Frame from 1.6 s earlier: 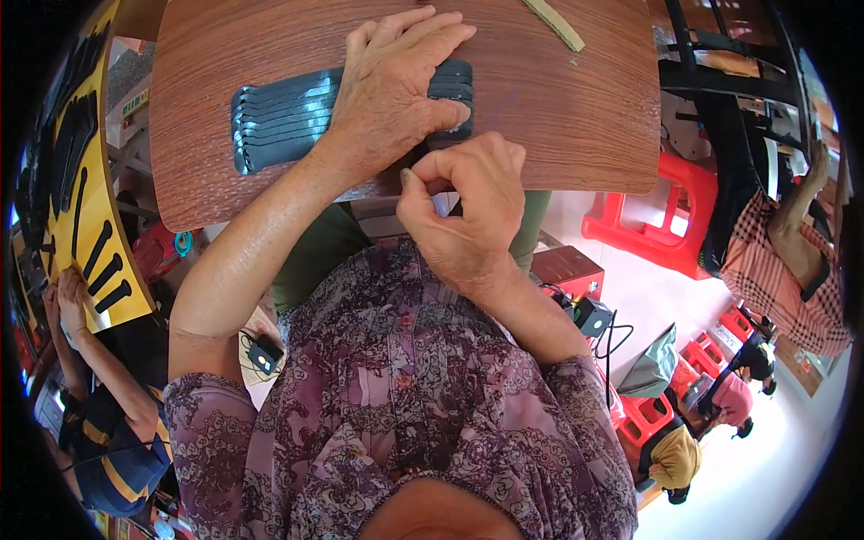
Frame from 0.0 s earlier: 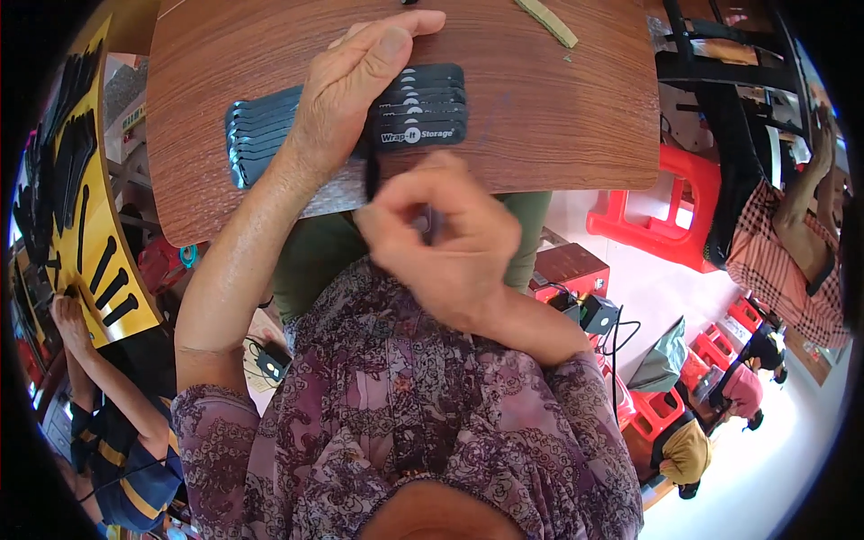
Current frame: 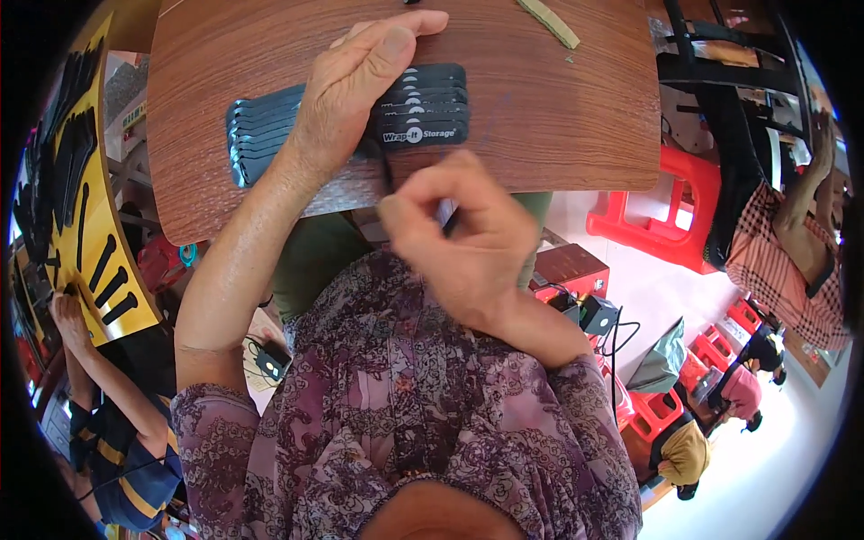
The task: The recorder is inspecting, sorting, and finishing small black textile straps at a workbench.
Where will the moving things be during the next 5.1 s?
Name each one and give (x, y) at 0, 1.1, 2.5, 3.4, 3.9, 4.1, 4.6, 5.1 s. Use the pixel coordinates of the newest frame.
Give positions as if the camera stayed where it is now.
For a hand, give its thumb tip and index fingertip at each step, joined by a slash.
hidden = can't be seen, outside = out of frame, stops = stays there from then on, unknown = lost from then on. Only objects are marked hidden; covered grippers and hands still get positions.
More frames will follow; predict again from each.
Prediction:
left hand: (400, 23)/(436, 19) (404, 37)/(430, 31) (306, 74)/(343, 16) (283, 224)/(232, 153) (280, 164)/(242, 99) outside outside outside
right hand: (393, 200)/(405, 198) (466, 139)/(475, 141) (483, 150)/(499, 127) (445, 194)/(495, 117) (470, 172)/(519, 117) (475, 154)/(520, 106) (478, 149)/(509, 100) (478, 149)/(508, 102)

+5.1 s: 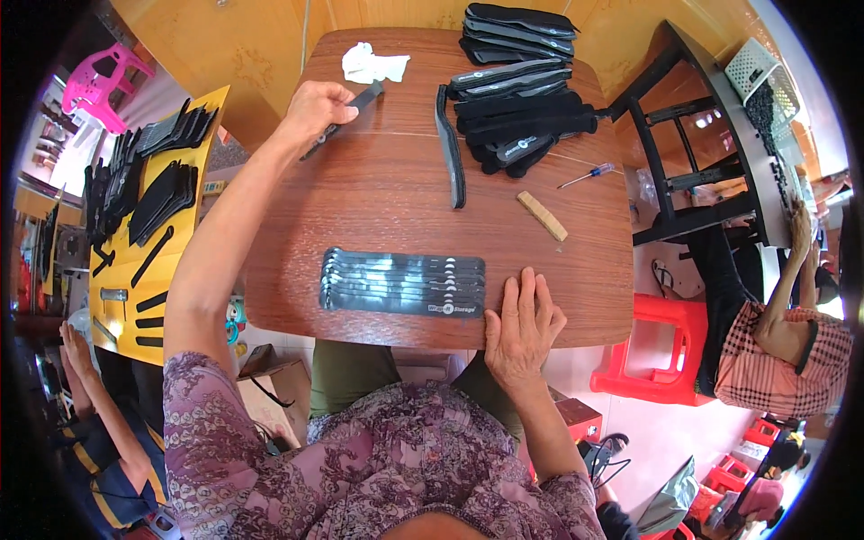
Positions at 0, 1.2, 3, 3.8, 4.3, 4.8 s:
black strap with white logo: (343, 116) (381, 282) (358, 382) (289, 523) (320, 407) (359, 378)
left hand: (353, 115)/(349, 107) (403, 272)/(395, 273) (357, 304)/(366, 285) (360, 309)/(365, 281) (339, 412)/(361, 372) (312, 363)/(317, 362)
right hand: (492, 314)/(516, 281) (449, 331)/(445, 319) (374, 428)/(375, 415) (338, 507)/(330, 499) (396, 395)/(393, 386) (453, 370)/(449, 363)

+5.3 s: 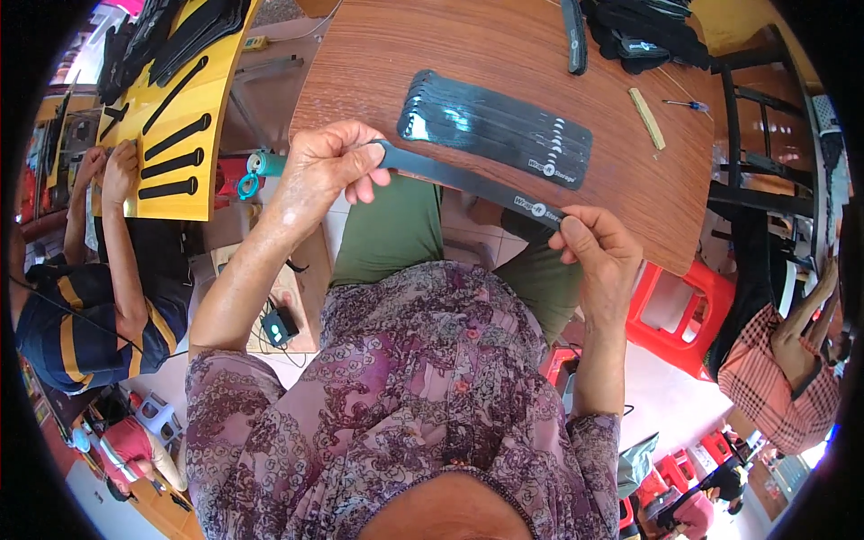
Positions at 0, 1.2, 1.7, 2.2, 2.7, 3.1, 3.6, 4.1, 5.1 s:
black strap with white logo: (470, 182) (485, 162) (487, 163) (485, 162) stops
left hand: (385, 149)/(385, 152) (397, 132)/(392, 145) (397, 132)/(393, 144) (398, 136)/(385, 145) (396, 137)/(381, 147) (390, 136)/(377, 140) stops
right hand: (569, 220)/(563, 213) (582, 197)/(577, 195) unknown

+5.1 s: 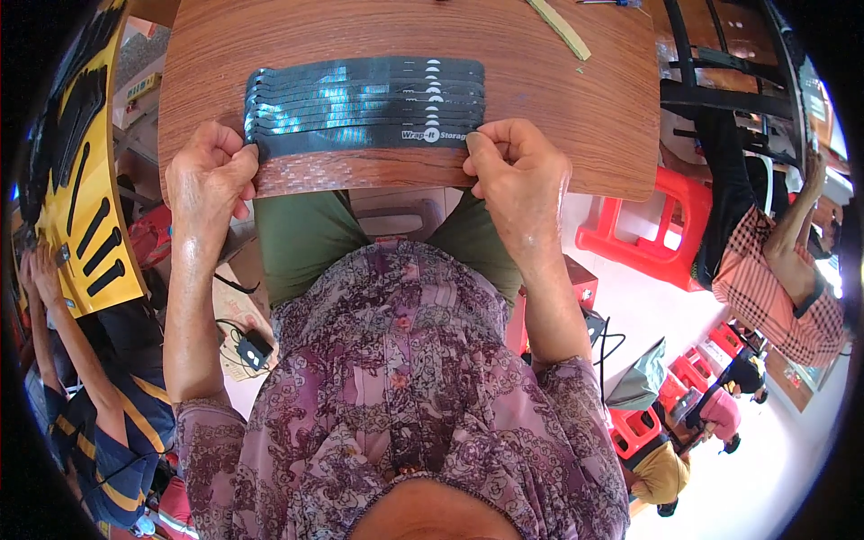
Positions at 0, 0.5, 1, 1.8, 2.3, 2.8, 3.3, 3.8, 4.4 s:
left hand: (251, 145)/(244, 155) (249, 146)/(243, 155) (249, 148)/(241, 156) (256, 146)/(244, 153) (245, 163)/(205, 126) (344, 211)/(311, 95) (332, 190)/(299, 79) (332, 170)/(298, 60) (332, 180)/(303, 60)
right hand: (475, 139)/(479, 142) (476, 138)/(481, 140) (477, 139)/(483, 146) (479, 138)/(499, 149) (500, 147)/(521, 121) (424, 206)/(459, 110) (393, 187)/(424, 88) (394, 172)/(437, 69) (377, 190)/(409, 82)

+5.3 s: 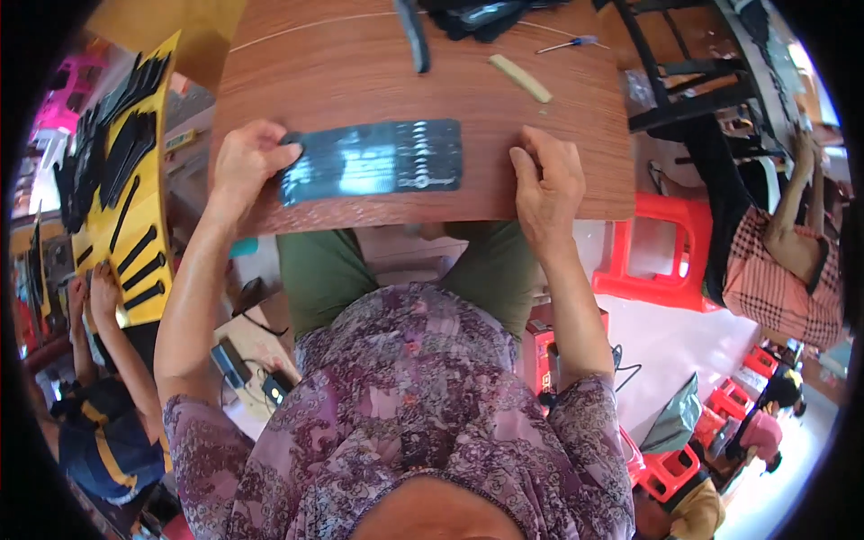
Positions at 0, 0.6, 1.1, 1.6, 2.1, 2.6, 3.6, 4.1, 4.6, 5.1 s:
tan cardboard strip: (521, 78) (528, 85) (451, 146) (452, 150) (451, 151) (448, 157) (446, 160) (441, 156) (452, 157) (464, 158)
left hand: (294, 145)/(286, 142) (297, 138)/(291, 140) (296, 140)/(292, 133) (299, 138)/(293, 131) (304, 135)/(293, 104) (430, 179)/(440, 121) (418, 162)/(439, 121) (415, 160)/(426, 117) (470, 154)/(462, 142) (442, 165)/(442, 159)
right hand: (522, 152)/(528, 131) (536, 109)/(546, 106) (460, 165)/(466, 165) (464, 165)/(467, 172) (466, 171)/(469, 182) (464, 176)/(467, 187) (462, 178)/(464, 189) (458, 177)/(462, 187) (473, 177)/(472, 187) (488, 169)/(489, 165)

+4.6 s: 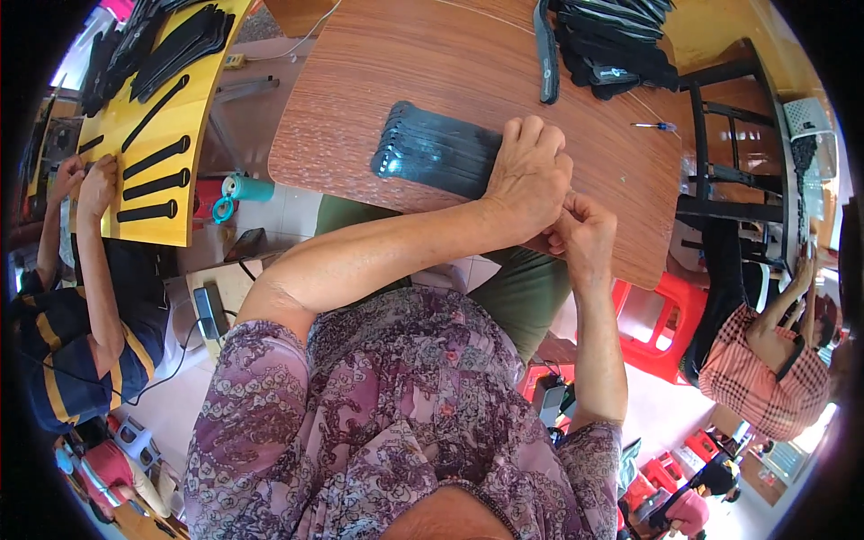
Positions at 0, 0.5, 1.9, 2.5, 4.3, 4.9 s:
tan cardboard strip: (547, 184) (563, 190) (356, 110) (367, 113) (410, 137) (612, 150)
left hand: (561, 187)/(559, 173) (540, 188)/(542, 183) (371, 146)/(364, 114) (357, 133)/(343, 128) (383, 185)/(368, 154) (380, 129)/(370, 119)
right hand: (551, 206)/(547, 215) (570, 206)/(571, 201) (415, 137)/(424, 131) (421, 140)/(426, 139) (418, 115)/(425, 137) (626, 133)/(620, 153)

